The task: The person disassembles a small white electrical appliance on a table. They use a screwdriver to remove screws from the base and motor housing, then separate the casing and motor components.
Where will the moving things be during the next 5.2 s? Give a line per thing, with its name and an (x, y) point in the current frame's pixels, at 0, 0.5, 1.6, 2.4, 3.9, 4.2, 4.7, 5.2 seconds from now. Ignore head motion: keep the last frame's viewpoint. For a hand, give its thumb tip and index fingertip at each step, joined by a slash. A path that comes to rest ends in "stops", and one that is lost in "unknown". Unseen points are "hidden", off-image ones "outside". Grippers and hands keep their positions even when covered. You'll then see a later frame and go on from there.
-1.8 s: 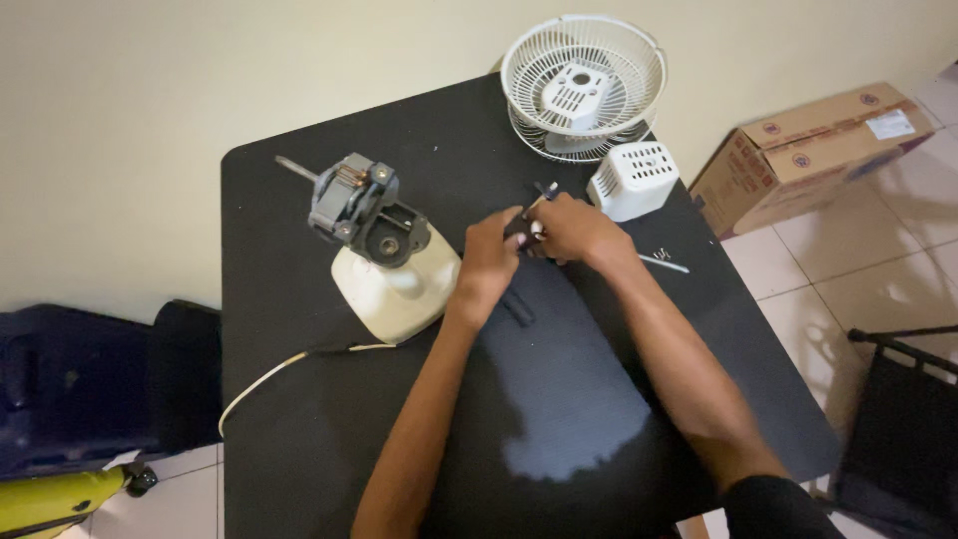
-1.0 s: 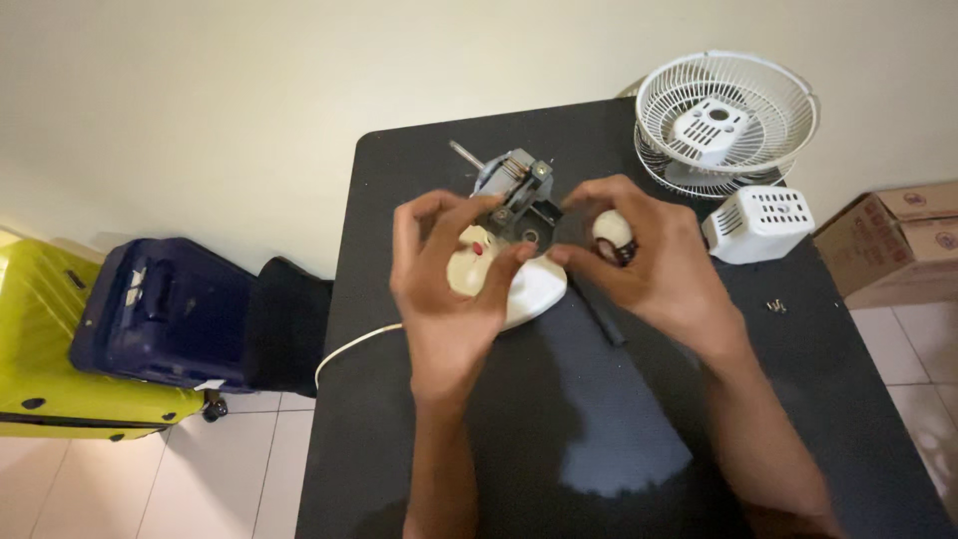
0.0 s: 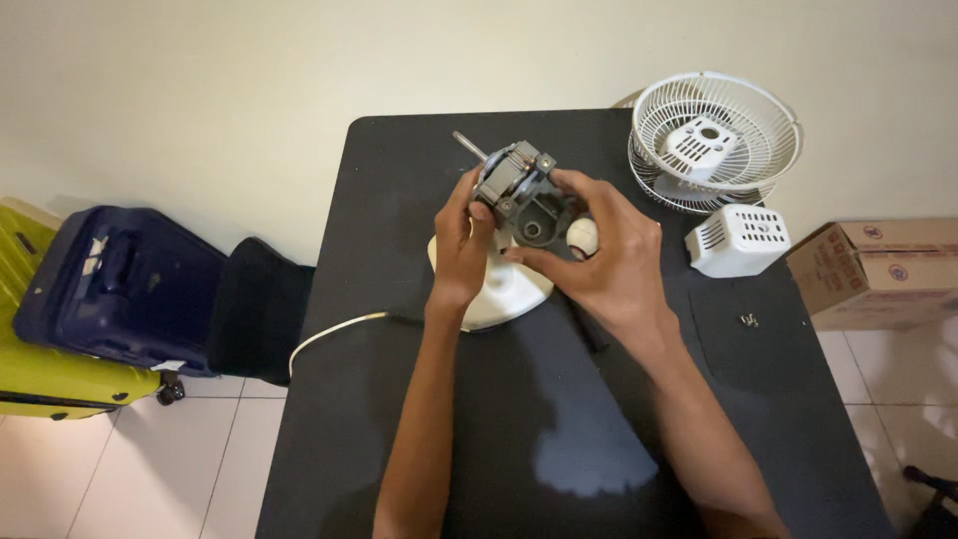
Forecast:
white fan base with motor: (506, 247) (503, 241) (505, 244) (501, 248) (518, 245) (515, 243) (527, 248) (533, 268)
red and white screwdriver: (581, 240) (590, 227) (596, 246) (616, 203) (561, 228) (539, 247) (563, 236) (570, 256)
left hand: (482, 204)/(491, 166) (483, 208)/(504, 177) (462, 225)/(489, 190) (507, 211)/(484, 214) (466, 283)/(451, 255) (458, 347)/(441, 323) (419, 305)/(419, 308) (396, 238)/(398, 235)
right hand: (512, 254)/(557, 174) (517, 238)/(553, 172) (534, 277)/(563, 199) (565, 193)/(585, 142) (509, 243)/(537, 211) (496, 252)/(524, 208) (514, 242)/(529, 200) (518, 273)/(522, 238)

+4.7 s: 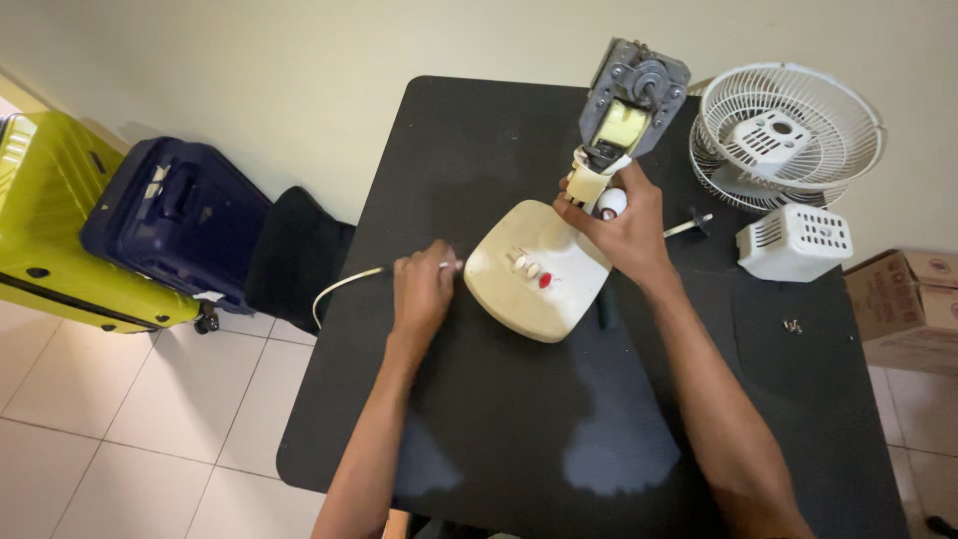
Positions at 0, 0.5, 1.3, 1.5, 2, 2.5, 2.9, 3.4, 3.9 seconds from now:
white fan base with motor: (570, 213) (575, 233) (534, 248) (533, 242) (537, 238) (535, 222) (535, 197) (539, 189) (539, 189)
red and white screwdriver: (611, 204) (615, 225) (566, 243) (565, 234) (568, 227) (590, 221) (601, 228) (641, 251) (609, 240)
white power cord: (367, 273) (373, 265) (381, 252) stops
left hand: (451, 260)/(450, 263) (437, 190)/(439, 188) (470, 203)/(469, 197) (473, 208)/(473, 201) (538, 259)/(515, 209) (547, 250)/(524, 200) (549, 215)/(519, 169) (579, 266)/(572, 235) (535, 212)/(534, 206)
right hand: (558, 204)/(581, 162) (558, 235)/(567, 199) (521, 260)/(526, 220) (522, 255)/(525, 206) (532, 253)/(541, 210) (547, 233)/(553, 183) (576, 240)/(579, 212) (675, 189)/(662, 214) (628, 258)/(605, 226)

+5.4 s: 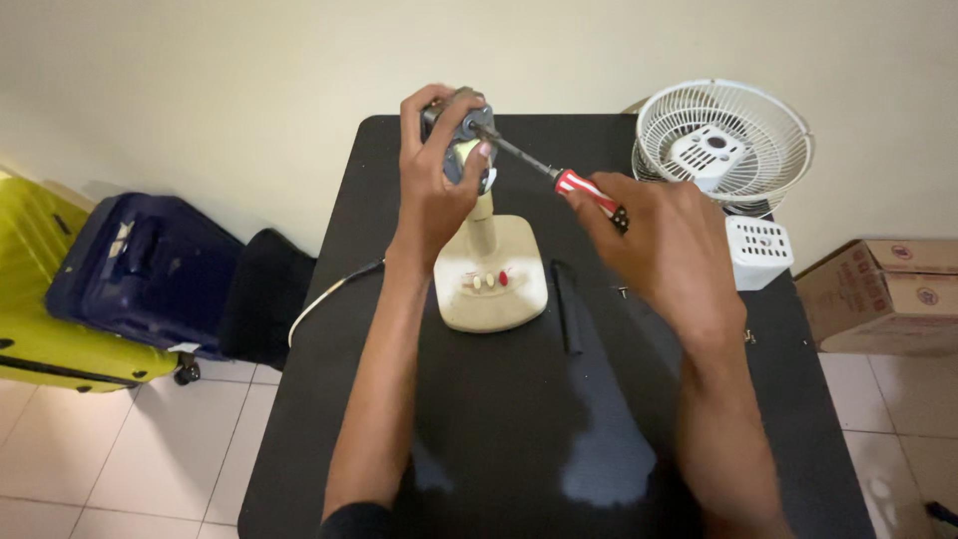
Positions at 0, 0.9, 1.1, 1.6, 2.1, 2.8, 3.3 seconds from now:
right hand: (576, 191)/(593, 182) (560, 197)/(610, 196) (567, 215)/(574, 179) (563, 211)/(594, 209) (562, 183)/(598, 191) (563, 195)/(603, 190) (543, 184)/(586, 184)

